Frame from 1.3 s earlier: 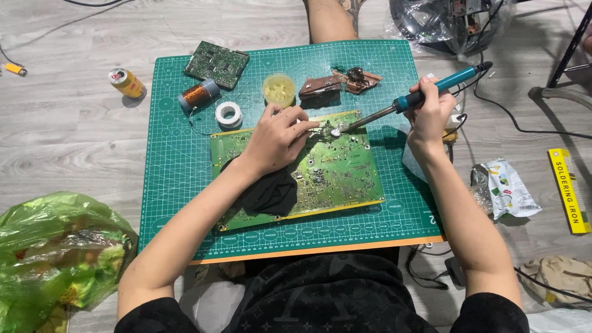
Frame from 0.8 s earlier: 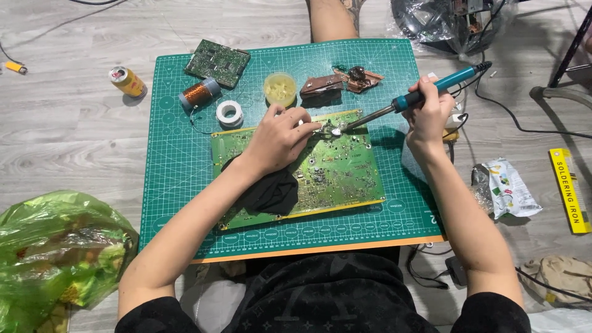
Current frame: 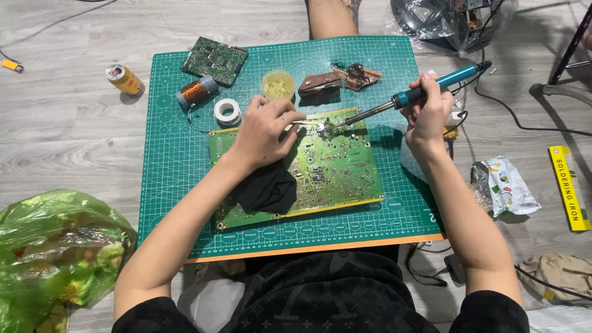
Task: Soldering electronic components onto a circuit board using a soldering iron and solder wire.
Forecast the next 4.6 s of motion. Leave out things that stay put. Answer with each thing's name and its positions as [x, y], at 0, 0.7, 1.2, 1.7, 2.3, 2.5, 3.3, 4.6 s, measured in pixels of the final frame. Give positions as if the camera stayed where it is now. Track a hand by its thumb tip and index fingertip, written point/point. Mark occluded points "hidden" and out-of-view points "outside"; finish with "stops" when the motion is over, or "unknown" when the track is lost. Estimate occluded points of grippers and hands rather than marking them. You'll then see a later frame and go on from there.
teal soldering iron: [408, 97] [403, 98] [397, 99] [395, 101] [396, 99] [396, 98] [396, 97] [386, 85]
thin metal tweezers: [300, 123] [306, 129] [307, 128] [307, 127] [307, 127] [307, 127] [308, 127] [306, 136]
left hand: [297, 123]/[302, 119] [301, 127]/[308, 124] [303, 126]/[309, 124] [304, 125]/[310, 124] [302, 125]/[310, 123] [303, 124]/[311, 123] [305, 128]/[311, 124] [307, 137]/[314, 132]
right hand: [428, 74]/[413, 88] [421, 75]/[406, 89] [413, 78]/[399, 91] [410, 79]/[398, 91] [412, 78]/[400, 90] [413, 77]/[401, 89] [410, 76]/[397, 90] [407, 76]/[397, 86]

